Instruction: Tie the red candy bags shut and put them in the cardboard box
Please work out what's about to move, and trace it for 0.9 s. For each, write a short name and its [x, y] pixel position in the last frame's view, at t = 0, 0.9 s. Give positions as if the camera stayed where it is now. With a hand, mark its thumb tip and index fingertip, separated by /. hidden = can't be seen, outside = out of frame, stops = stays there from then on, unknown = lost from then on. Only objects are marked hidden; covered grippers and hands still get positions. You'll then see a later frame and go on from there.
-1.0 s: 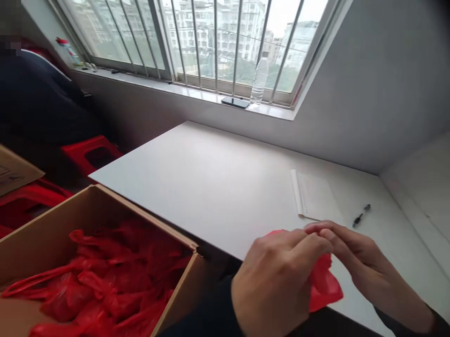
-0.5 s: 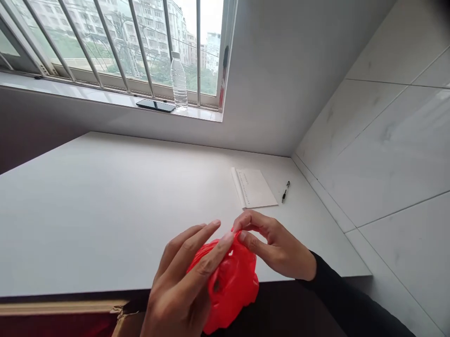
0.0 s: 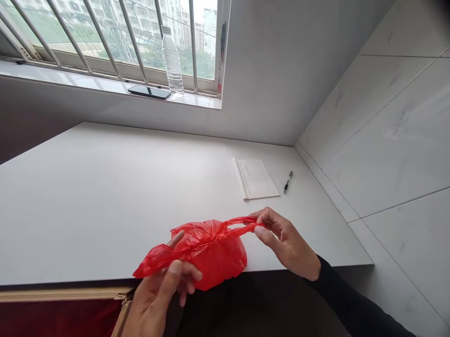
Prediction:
red plastic candy bag: [210, 253] outside
left hand: [184, 259]/[197, 254] outside
right hand: [256, 228]/[259, 236] [236, 265]/[238, 251]

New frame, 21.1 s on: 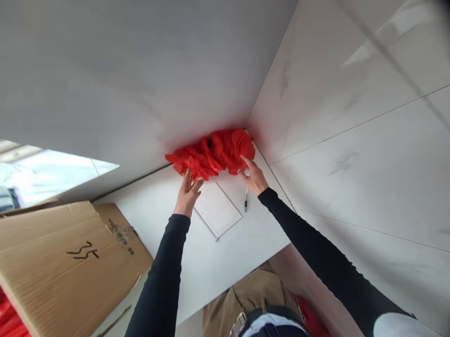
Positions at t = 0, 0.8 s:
large bunch of empty red bags: [195, 159] [208, 185]
small bunch of empty red bags: [235, 149] [245, 169]
left hand: [201, 181]/[197, 175] [195, 260]/[192, 258]
right hand: [239, 172]/[239, 160] [273, 216]/[270, 209]

